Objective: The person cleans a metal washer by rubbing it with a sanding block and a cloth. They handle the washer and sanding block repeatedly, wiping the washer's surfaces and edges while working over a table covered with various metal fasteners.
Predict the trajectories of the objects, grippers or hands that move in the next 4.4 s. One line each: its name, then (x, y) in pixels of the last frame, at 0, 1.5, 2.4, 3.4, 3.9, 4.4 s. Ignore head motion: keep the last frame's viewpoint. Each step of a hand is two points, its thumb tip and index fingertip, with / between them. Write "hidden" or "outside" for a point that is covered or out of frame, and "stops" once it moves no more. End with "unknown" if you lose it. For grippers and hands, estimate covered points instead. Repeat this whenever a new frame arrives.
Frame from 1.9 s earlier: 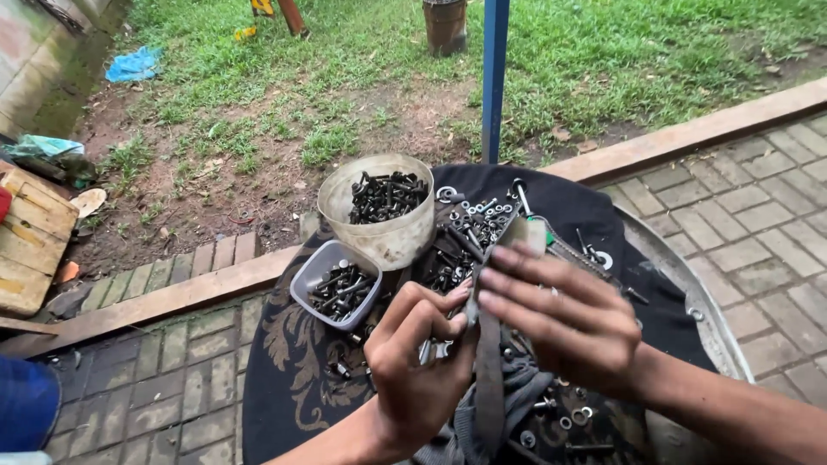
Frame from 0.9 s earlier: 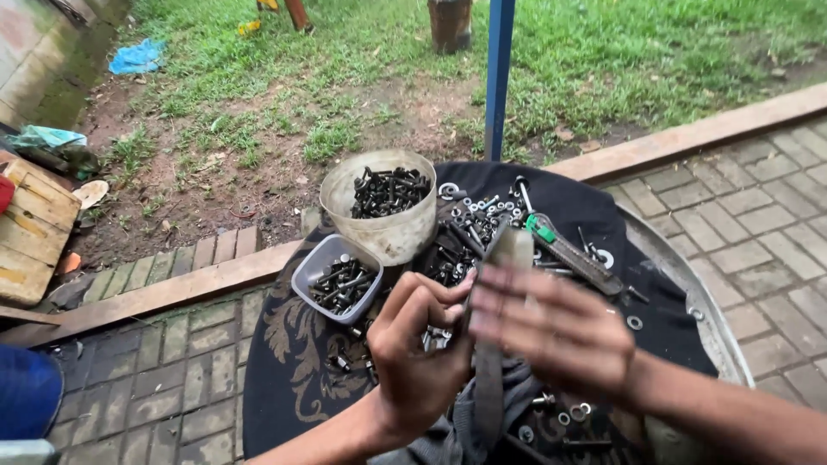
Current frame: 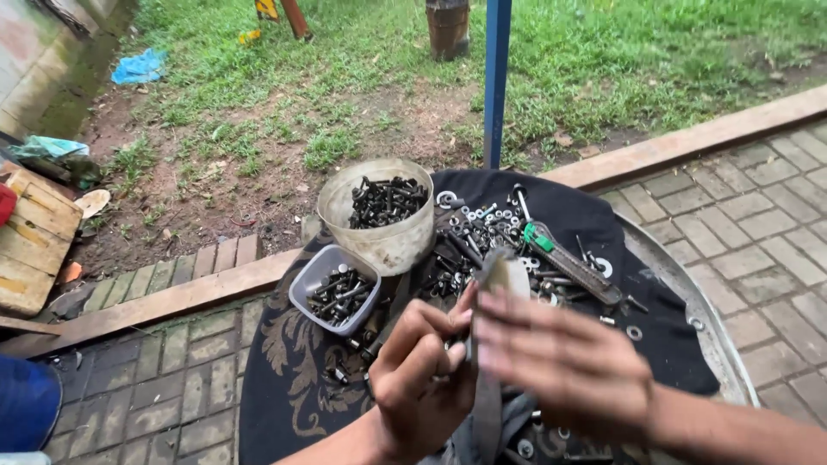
large metal washer: (469, 346) (453, 276) (468, 308) (465, 308) (463, 306) (469, 313)
folded tan sandpaper: (501, 297) (527, 257) (505, 277) (495, 295) (495, 286) (499, 270)
left hand: (462, 341)/(436, 376) (472, 285)/(448, 274) (479, 311)/(463, 318) (466, 308)/(456, 326) (470, 312)/(456, 324) (478, 312)/(463, 331)
right hand: (518, 383)/(477, 361) (524, 278)/(504, 274) (523, 355)/(469, 330) (498, 389)/(464, 364) (513, 370)/(475, 352) (510, 332)/(475, 317)

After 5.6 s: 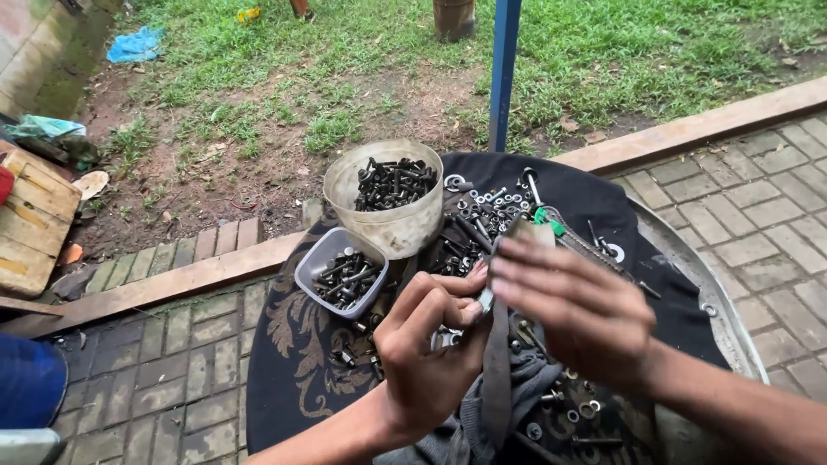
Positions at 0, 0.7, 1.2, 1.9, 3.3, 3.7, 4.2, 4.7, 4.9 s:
large metal washer: (485, 300) (483, 300) (485, 310) (493, 320) (488, 301) (489, 300) (501, 328) (443, 254) (465, 265)
folded tan sandpaper: (527, 248) (516, 277) (518, 271) (527, 280) (531, 259) (532, 267) (535, 276) (546, 251) (527, 212)
left hand: (481, 297)/(457, 335) (487, 308)/(463, 337) (486, 310)/(460, 343) (491, 330)/(471, 354) (491, 294)/(470, 329) (492, 310)/(464, 344) (495, 339)/(478, 363) (447, 257)/(433, 267) (450, 253)/(451, 251)
right hand: (534, 303)/(493, 289) (537, 364)/(493, 339) (538, 349)/(495, 334) (559, 392)/(511, 359) (517, 338)/(495, 317) (526, 357)/(498, 332) (568, 383)/(517, 355) (533, 258)/(520, 249) (528, 261)/(494, 250)

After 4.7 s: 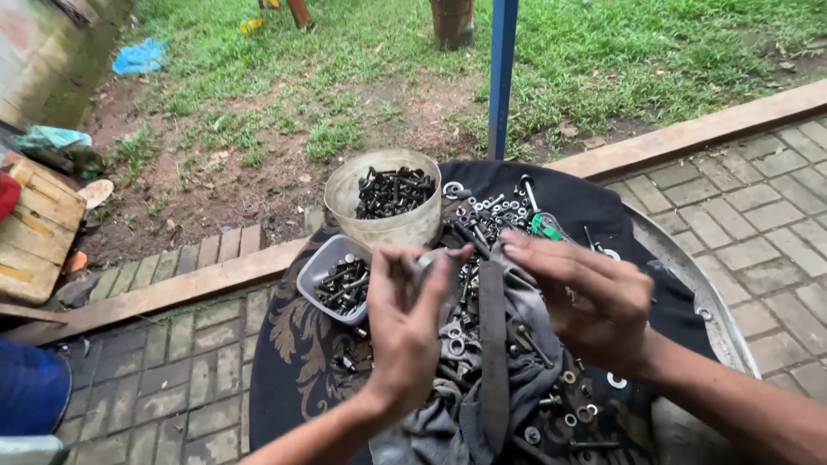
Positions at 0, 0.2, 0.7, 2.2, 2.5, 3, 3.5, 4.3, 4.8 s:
large metal washer: (437, 262) (460, 273) (461, 266) (456, 271) (455, 292) (452, 276) (456, 282) (463, 291) (467, 294)
folded tan sandpaper: (536, 258) (517, 221) (488, 249) (490, 262) (494, 250) (485, 258) (479, 256) (494, 245) (501, 244)
left hand: (441, 265)/(427, 275) (445, 260)/(447, 259) (448, 256)/(466, 241) (444, 256)/(469, 241) (443, 259)/(473, 243) (423, 247)/(461, 242) (428, 245)/(478, 242) (418, 246)/(468, 246) (417, 242)/(474, 248)
right hand: (523, 265)/(510, 257) (518, 268)/(486, 258) (481, 314)/(454, 300) (478, 336)/(448, 314) (481, 315)/(455, 294) (473, 324)/(447, 301) (467, 325)/(442, 303) (486, 299)/(458, 279) (486, 308)/(459, 284)

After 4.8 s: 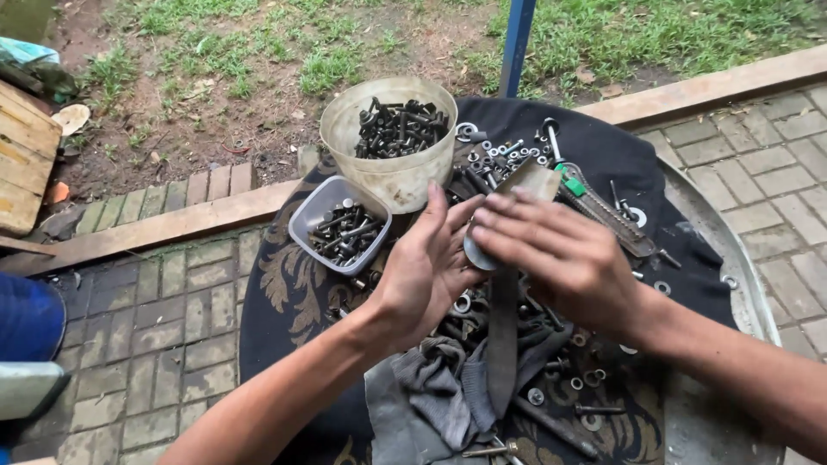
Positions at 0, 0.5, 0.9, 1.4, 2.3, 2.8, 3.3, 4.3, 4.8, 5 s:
large metal washer: (481, 248) (472, 244) (463, 239) (470, 257) (477, 240) (455, 258) (429, 279) (440, 288) stops
folded tan sandpaper: (530, 191) (518, 199) (501, 221) (523, 199) (509, 210) (469, 253) (451, 271) (465, 275) (470, 274) (459, 308)
left hand: (429, 185)/(490, 196) (434, 191)/(487, 197) (436, 186)/(490, 191) (435, 183)/(484, 183) (441, 166)/(479, 168) (397, 209)/(495, 188) (338, 237)/(460, 193) (337, 245)/(475, 201) (338, 239)/(466, 188) (335, 248)/(456, 186)
right hand: (506, 265)/(476, 236) (498, 263)/(469, 248) (484, 318)/(455, 293) (514, 244)/(477, 235) (506, 259)/(485, 237) (472, 281)/(450, 279) (461, 356)/(437, 285) (488, 322)/(442, 292) (490, 317)/(445, 293) (481, 367)/(438, 332)

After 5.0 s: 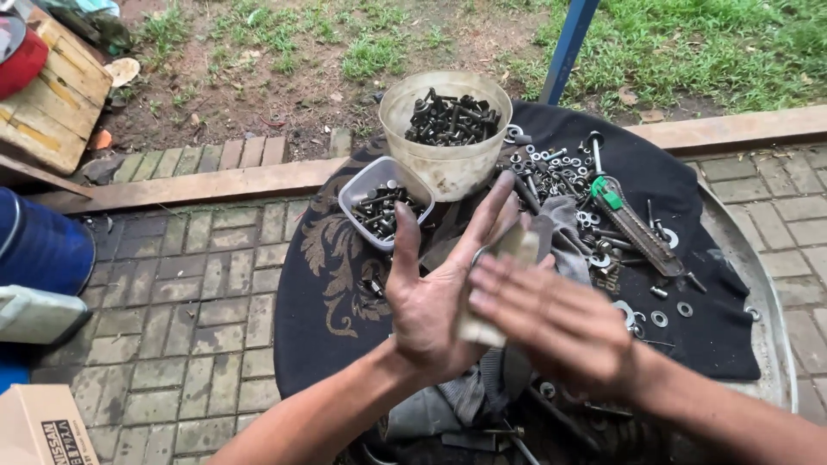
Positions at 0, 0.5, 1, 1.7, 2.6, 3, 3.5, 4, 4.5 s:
folded tan sandpaper: (499, 284) (505, 280) (500, 298) (511, 302) (516, 269) (493, 324) stops
left hand: (400, 212)/(509, 176) (396, 210)/(511, 179) (397, 208)/(518, 178) (399, 220)/(524, 197) (372, 208)/(509, 181) (374, 209)/(505, 174) (393, 218)/(520, 190) (385, 222)/(513, 189) (384, 218)/(514, 184)
right hand: (513, 339)/(476, 304) (511, 324)/(476, 300) (506, 341)/(478, 311) (513, 339)/(483, 307) (538, 317)/(490, 281) (500, 372)/(460, 339) (511, 378)/(463, 339) (504, 367)/(465, 335) (510, 374)/(460, 341)

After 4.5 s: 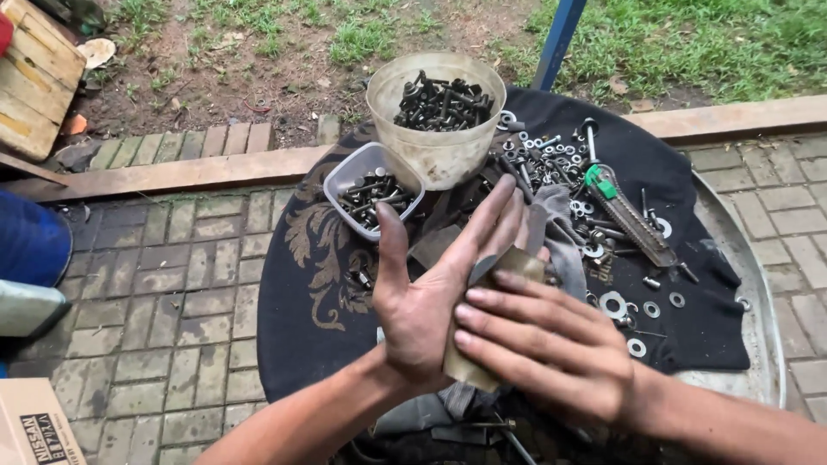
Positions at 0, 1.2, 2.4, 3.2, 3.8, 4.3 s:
folded tan sandpaper: (494, 320) (502, 318) (506, 312) (506, 311) (507, 292) (506, 325)
left hand: (379, 214)/(515, 179) (389, 221)/(520, 188) (372, 230)/(489, 166) (385, 238)/(496, 173) (382, 250)/(471, 163) (368, 244)/(467, 161)
right hand: (511, 378)/(458, 342) (512, 367)/(476, 320) (505, 358)/(476, 312) (506, 348)/(476, 309) (529, 326)/(486, 288) (514, 371)/(478, 323)

